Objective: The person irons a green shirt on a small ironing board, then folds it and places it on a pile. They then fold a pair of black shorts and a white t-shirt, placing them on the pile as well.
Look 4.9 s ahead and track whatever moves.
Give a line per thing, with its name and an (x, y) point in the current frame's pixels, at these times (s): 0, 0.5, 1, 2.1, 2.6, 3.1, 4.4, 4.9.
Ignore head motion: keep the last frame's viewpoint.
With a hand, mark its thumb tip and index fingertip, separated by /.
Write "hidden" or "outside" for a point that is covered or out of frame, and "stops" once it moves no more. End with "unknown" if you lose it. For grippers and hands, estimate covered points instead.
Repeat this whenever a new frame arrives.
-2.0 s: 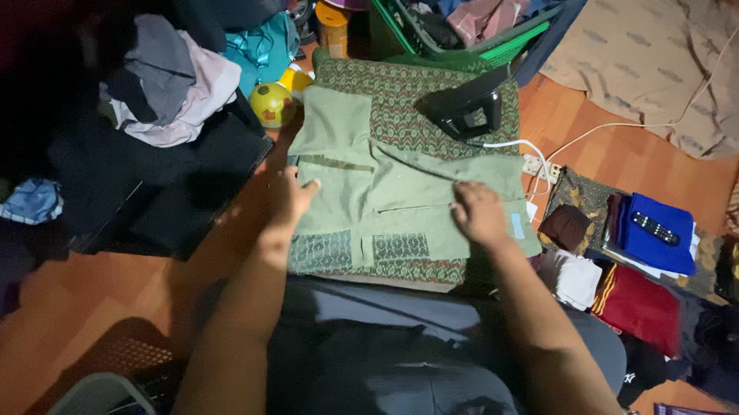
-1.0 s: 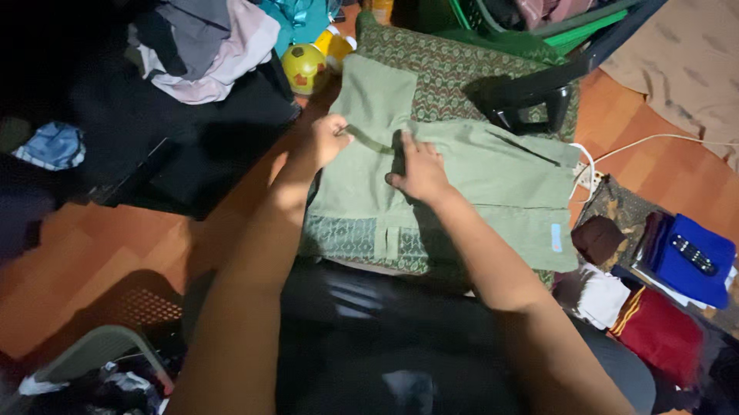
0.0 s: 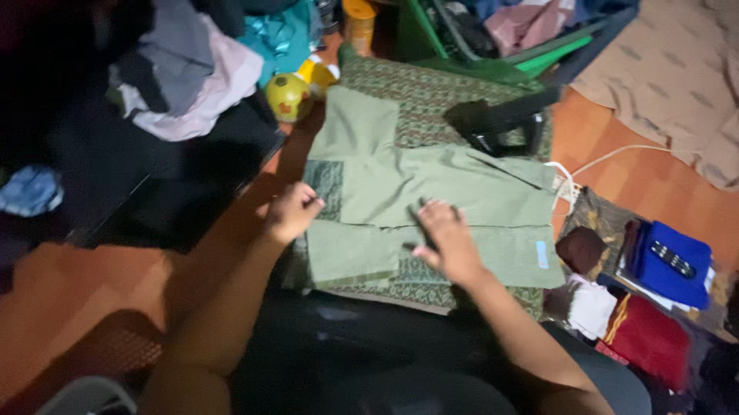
green shirt with patterned panels: (421, 202) (415, 204) (418, 196) (421, 232) (411, 227) (428, 229) (424, 228) (412, 219)
left hand: (322, 203)/(312, 196) (321, 126)/(317, 119) (311, 93)/(310, 88) (290, 165)/(293, 169) (289, 166)/(295, 170) (300, 160)/(295, 162) (398, 258)/(401, 218) (414, 193)/(437, 180)
right hand: (414, 248)/(425, 208) (540, 169)/(544, 164) (575, 175)/(572, 164) (553, 237)/(557, 224) (541, 232)/(557, 214) (565, 242)/(565, 227) (539, 252)/(528, 252) (518, 206)/(527, 182)

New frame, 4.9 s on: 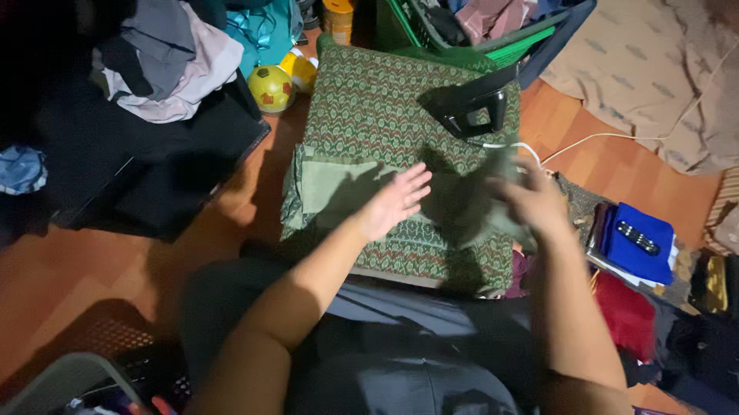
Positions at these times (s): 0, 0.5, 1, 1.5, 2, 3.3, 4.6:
green shirt with patterned panels: (398, 205) (372, 189) (357, 192) (363, 200) (362, 202) (395, 205) (494, 226)
left hand: (400, 178)/(421, 167) (329, 170)/(347, 169) (296, 169)/(312, 168) (314, 178)/(312, 146) (368, 203)/(341, 165) (370, 223)/(382, 230) (430, 268)/(447, 255)
right hand: (498, 189)/(506, 167) (410, 209)/(427, 170) (396, 244)/(385, 216) (402, 216)/(405, 186) (410, 201)/(434, 181) (431, 266)/(433, 252) (578, 254)/(558, 231)

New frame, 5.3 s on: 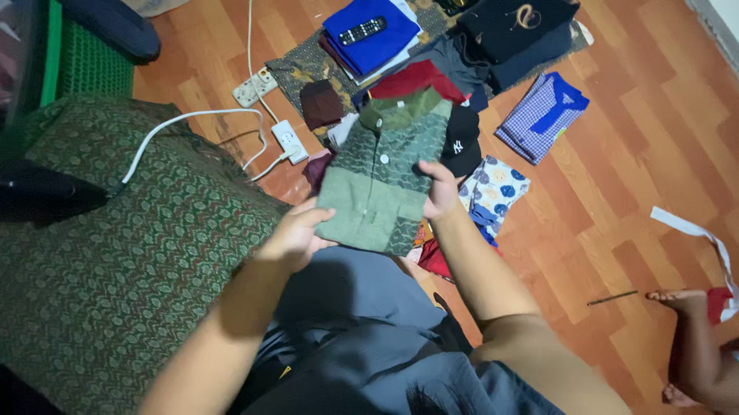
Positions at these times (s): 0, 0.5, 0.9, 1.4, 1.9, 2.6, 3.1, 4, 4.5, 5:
green shirt with patterned panels: (385, 173) (423, 178) (391, 162) (424, 187) (546, 156) (566, 93) (566, 93) hidden hidden hidden
left hand: (331, 210)/(342, 198) (362, 231)/(377, 205) (322, 211)/(337, 192) (370, 220)/(364, 198) (487, 184)/(487, 167) (417, 156)/(422, 150) (255, 211)/(262, 179) (11, 397)/outside outside outside
right hand: (422, 165)/(398, 148) (462, 181)/(437, 154) (421, 161)/(397, 143) (454, 179)/(435, 164) (584, 156)/(573, 133) (477, 170)/(476, 165) (290, 169)/(279, 146) outside outside outside

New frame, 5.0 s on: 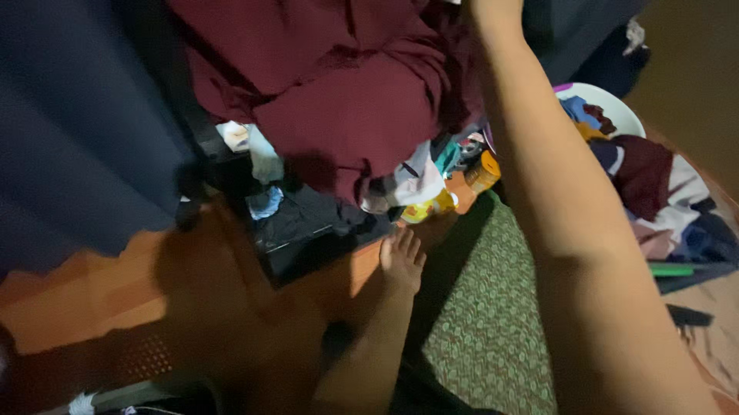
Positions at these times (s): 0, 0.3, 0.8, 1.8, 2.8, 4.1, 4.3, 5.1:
navy blue briefs: hidden hidden outside outside (478, 103) outside outside outside
black shorts: hidden hidden hidden outside outside (730, 363) outside outside
left hand: (393, 236)/(404, 229) (386, 236)/(383, 230) (410, 35)/outside (392, 28)/outside (389, 15)/outside (464, 213)/(455, 147) (504, 375)/(476, 301) outside/(517, 406)
right hand: (461, 6)/outside (418, 9)/outside (413, 19)/outside outside (445, 20)/outside (529, 231)/(545, 181) (571, 333)/(585, 280) outside

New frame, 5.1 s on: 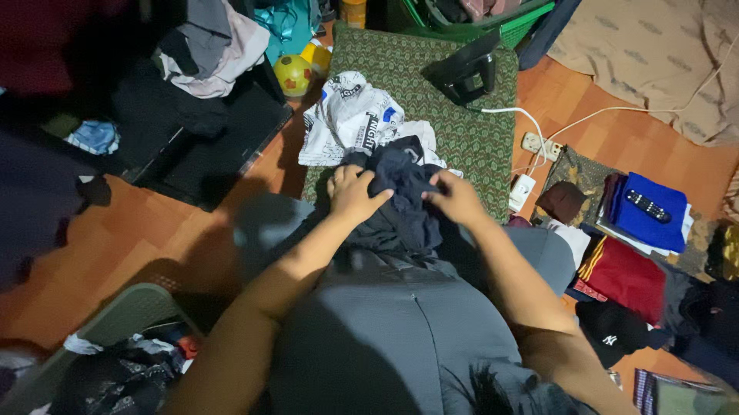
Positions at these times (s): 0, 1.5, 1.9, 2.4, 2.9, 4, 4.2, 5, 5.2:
navy blue briefs: (402, 190) (415, 177) (401, 181) (375, 182) (405, 193) (490, 193) (496, 204) (585, 197) (577, 186)
left hand: (388, 197)/(374, 178) (352, 119)/(349, 104) (350, 195)/(351, 193) (369, 220)/(374, 196) (392, 200)/(382, 165) (451, 188)/(443, 169) (481, 186)/(491, 185) (527, 194)/(528, 190) (529, 189)/(526, 186)
right hand: (425, 199)/(434, 185) (490, 133)/(504, 124) (464, 216)/(464, 205) (394, 192)/(399, 159) (402, 176)/(390, 166) (516, 174)/(498, 173) (526, 186)/(506, 181) (586, 207)/(588, 201) (582, 192)/(581, 188)

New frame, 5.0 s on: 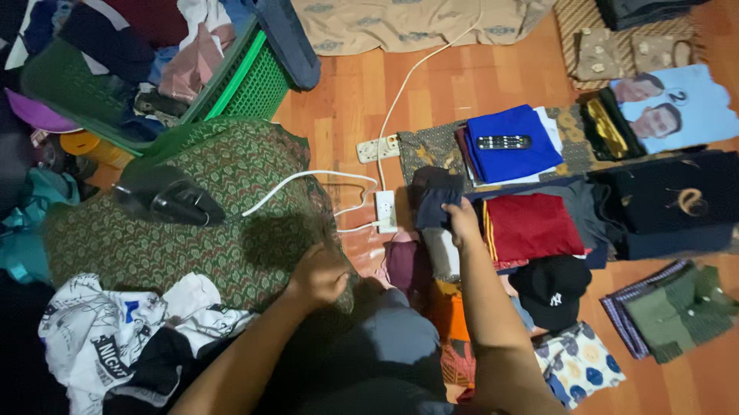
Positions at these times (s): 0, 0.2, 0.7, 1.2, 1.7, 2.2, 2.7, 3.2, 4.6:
navy blue briefs: (436, 196) (431, 177) (430, 190) (432, 197) stops
black shorts: (167, 375) (167, 375) (167, 375) (167, 375) (167, 375) (180, 389) (213, 340) (215, 357) (91, 358)
left hand: (348, 275)/(348, 269) (348, 267)/(345, 264) (350, 270)/(344, 265) (351, 275)/(348, 273) (222, 347)/(193, 323) (83, 392)/(88, 361) (131, 352)/(74, 336) (148, 403)/(136, 387) outside
right hand: (444, 204)/(443, 195) (439, 180)/(438, 174) (448, 191)/(451, 175) (394, 174)/(396, 161) (277, 330)/(268, 313) outside/(119, 364) (223, 366)/(224, 350) (247, 358)/(248, 331) (196, 331)/(201, 329)

